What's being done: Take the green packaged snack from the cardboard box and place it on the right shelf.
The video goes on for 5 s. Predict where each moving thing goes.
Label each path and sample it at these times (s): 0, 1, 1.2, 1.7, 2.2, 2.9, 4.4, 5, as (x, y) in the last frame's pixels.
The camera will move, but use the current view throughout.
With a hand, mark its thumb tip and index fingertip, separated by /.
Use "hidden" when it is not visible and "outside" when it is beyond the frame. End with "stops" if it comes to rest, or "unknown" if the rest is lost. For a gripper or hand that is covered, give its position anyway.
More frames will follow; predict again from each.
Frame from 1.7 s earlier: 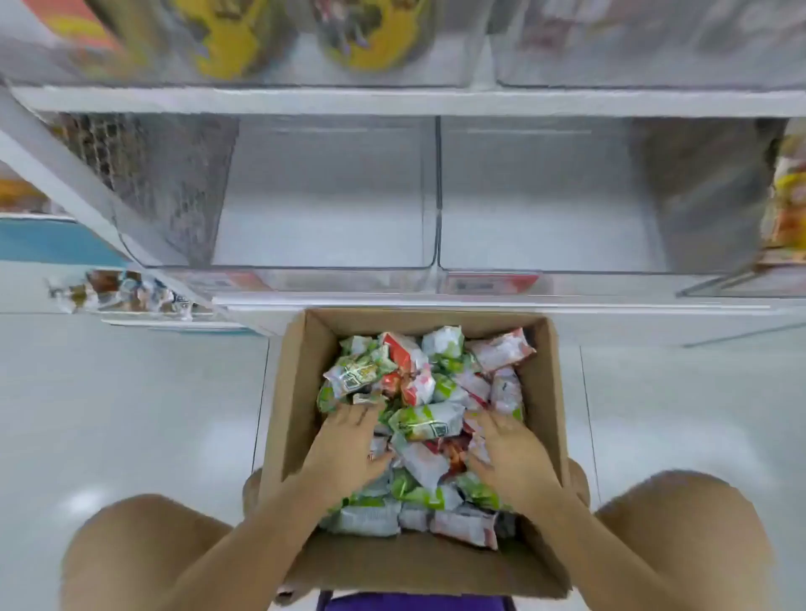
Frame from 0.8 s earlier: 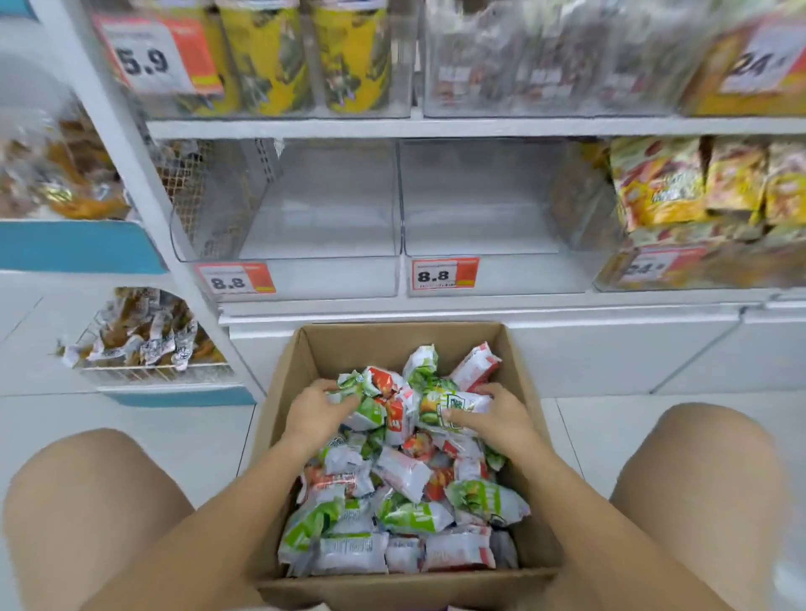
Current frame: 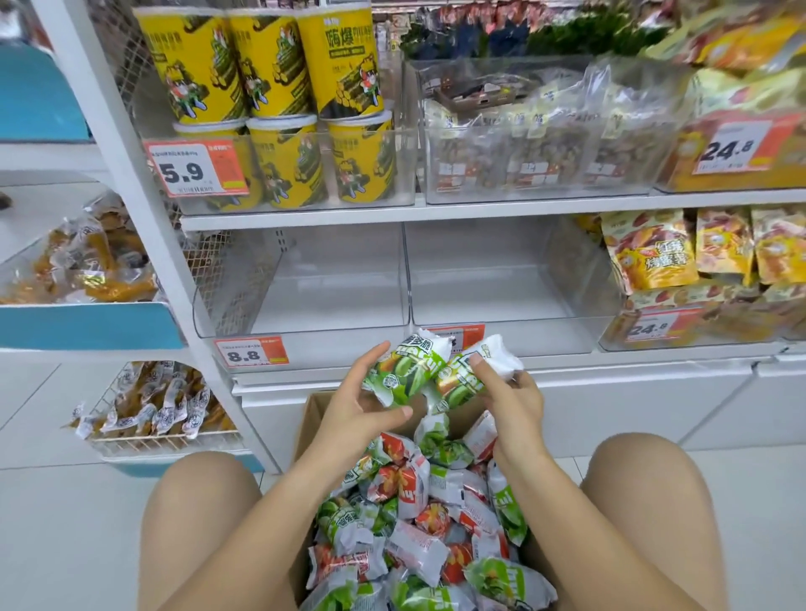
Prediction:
green and white snack packet: (476, 370) (418, 371) (421, 369) (465, 336) (482, 279) (438, 287) (437, 264) (425, 266)
green and white snack packet: (405, 368) (384, 366) (394, 364) (433, 330) (458, 285) (425, 288) (423, 270) (417, 259)
left hand: (412, 412)/(395, 343) (413, 375)/(407, 350) (425, 376)/(414, 345) (464, 336)/(454, 300) (416, 306)/(406, 324) stops
right hand: (468, 358)/(482, 359) (416, 346)/(411, 332) (413, 348)/(417, 329) (451, 331)/(446, 311) (465, 275)/(476, 251) (419, 279)/(439, 260) (423, 265)/(440, 246) (418, 264)/(424, 261)

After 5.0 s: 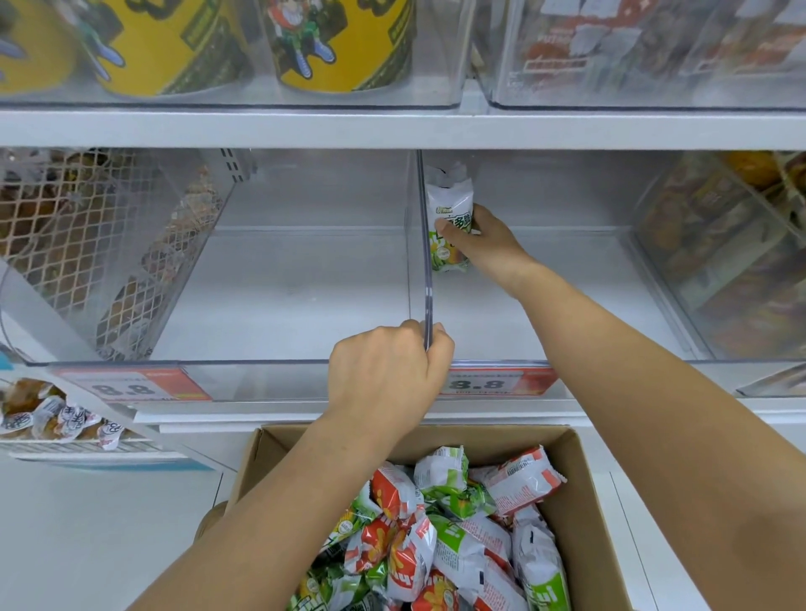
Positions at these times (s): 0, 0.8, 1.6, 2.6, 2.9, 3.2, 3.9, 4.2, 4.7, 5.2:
green and white snack packet: (450, 224) (462, 253) stops
green and white snack packet: (438, 214) (442, 238) stops
clear plastic shelf bin: (271, 280) (268, 280) (252, 321) (247, 333) stops
clear plastic shelf bin: (579, 277) (586, 279) (609, 315) (616, 332) (616, 329) (606, 320) stops
left hand: (436, 320)/(413, 355) (313, 379)/(322, 352) (271, 439)/(303, 429) (271, 447)/(309, 435) (278, 437)/(313, 425) (285, 444)/(316, 412) outside outside/(303, 596) outside/(297, 603) outside
right hand: (439, 223)/(449, 216) (532, 373)/(535, 351) (559, 431)/(564, 402) (561, 451)/(559, 421) (571, 451)/(575, 420) (617, 493)/(610, 432) outside outside outside outside/(536, 608)

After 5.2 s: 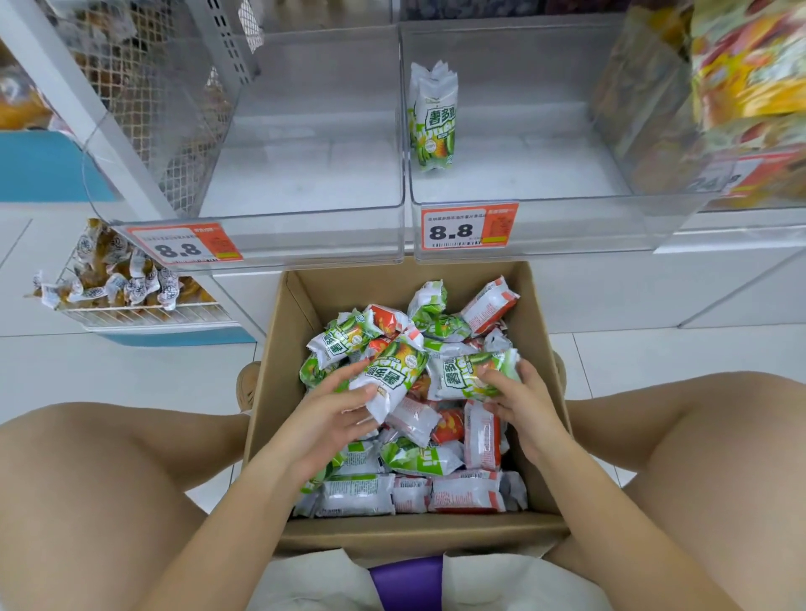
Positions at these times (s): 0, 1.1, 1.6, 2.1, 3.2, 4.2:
green and white snack packet: (390, 375) (415, 335) (437, 297) (444, 121) (434, 169) (430, 169)
green and white snack packet: (472, 374) (458, 325) (478, 267) (546, 72) (433, 111) (433, 111)
left hand: (378, 392)/(378, 360) (410, 280)/(428, 296) (435, 232)/(456, 240) (439, 58)/(438, 85) (428, 113)/(428, 97) (427, 180)/(413, 161)
right hand: (476, 368)/(488, 355) (463, 320)/(460, 307) (471, 263)/(468, 248) (554, 69)/(550, 58) (463, 86)/(442, 111) (449, 86)/(427, 127)

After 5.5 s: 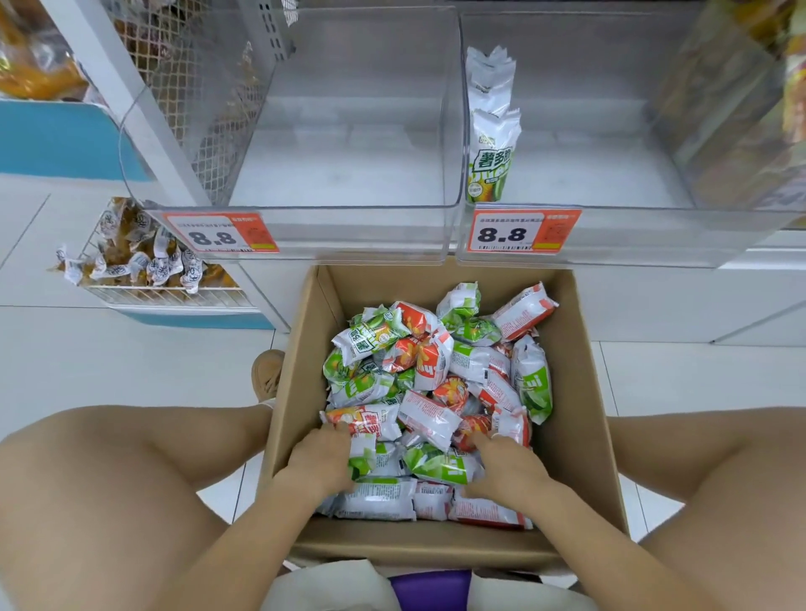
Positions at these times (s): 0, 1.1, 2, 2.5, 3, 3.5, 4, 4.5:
green and white snack packet: (359, 456) (385, 386) (472, 196) (510, 163) (496, 174) stops
green and white snack packet: (442, 464) (446, 390) (634, 249) (694, 134) (594, 105) (527, 113) (524, 86) (527, 83)
left hand: (351, 481)/(341, 430) (388, 352)/(420, 361) (465, 219)/(429, 157) (522, 171)/(493, 159) (488, 108)/(450, 107) (492, 108)/(466, 105) (483, 112)/(468, 107) (482, 101)/(461, 109)
right hand: (460, 491)/(472, 447) (474, 386)/(498, 339) (653, 231)/(650, 213) (704, 129)/(705, 111) (600, 89)/(598, 86) (525, 102)/(537, 94) (521, 80)/(544, 66) (587, 57)/(578, 59)

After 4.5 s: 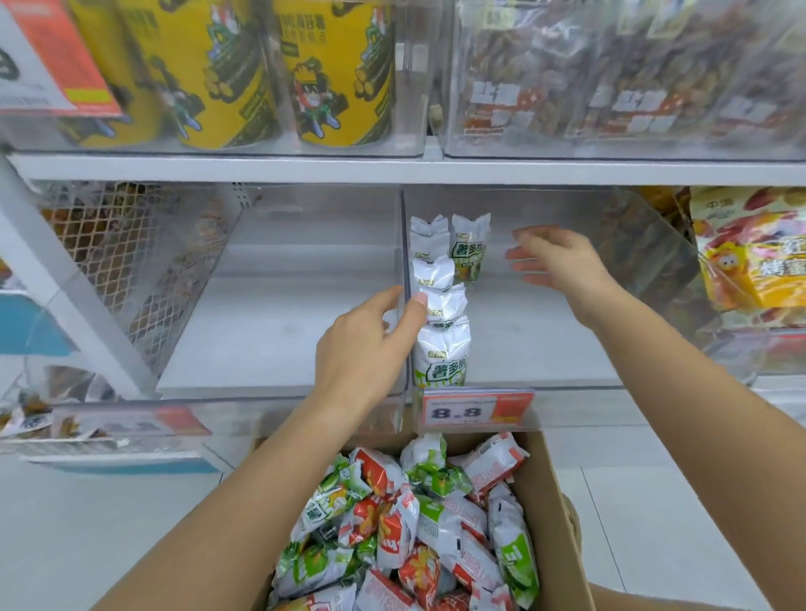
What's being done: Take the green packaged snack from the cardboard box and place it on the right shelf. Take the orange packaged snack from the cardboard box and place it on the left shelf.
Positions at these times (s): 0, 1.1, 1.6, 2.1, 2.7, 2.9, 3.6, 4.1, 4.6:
orange and white snack packet: outside outside outside outside (202, 551) (98, 455) (207, 296) (167, 276) (182, 277)
orange and white snack packet: (384, 593) (384, 593) outside (404, 595) (335, 478) (273, 358) hidden hidden (215, 233)
left hand: (421, 292)/(405, 284) outside/(307, 580) outside/(311, 601) outside/(372, 592) (284, 555)/(294, 474) (212, 481)/(221, 405) (59, 347)/(75, 338) (51, 340)/(73, 345) (47, 341)/(67, 344)
right hand: (520, 236)/(512, 235) outside/(370, 597) (434, 610)/outside (407, 583)/(401, 601) (236, 519)/(295, 443) (145, 438)/(222, 368) (192, 291)/(252, 250) (156, 276)/(189, 235) (178, 284)/(196, 272)

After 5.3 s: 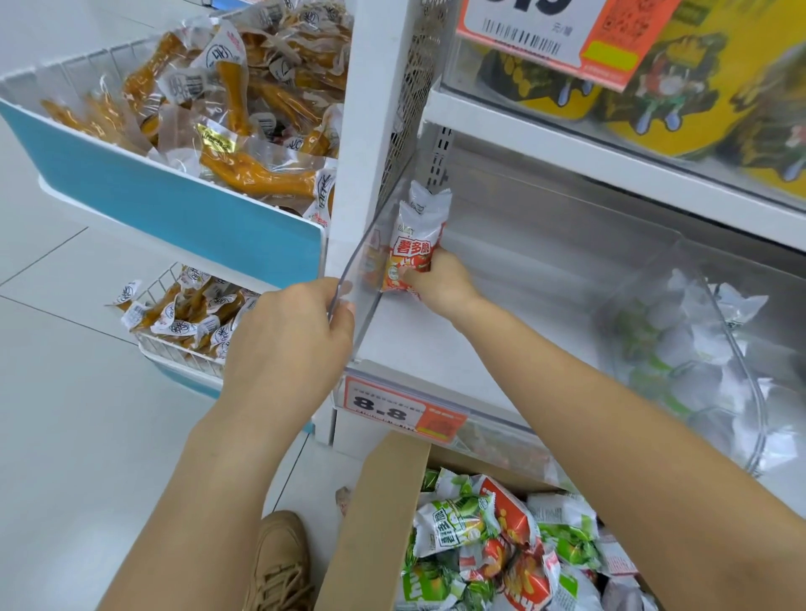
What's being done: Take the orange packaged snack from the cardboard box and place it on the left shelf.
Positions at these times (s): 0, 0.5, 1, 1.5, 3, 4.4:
orange and white snack packet: (529, 580) (529, 580) (529, 580) (529, 580) (527, 571) (566, 526)
left hand: (345, 290)/(350, 278) (389, 325)/(381, 274) outside outside (553, 584)/(516, 531) (637, 517)/(609, 454)
right hand: (399, 269)/(409, 254) (510, 318)/(493, 308) outside outside outside (753, 543)/(651, 478)

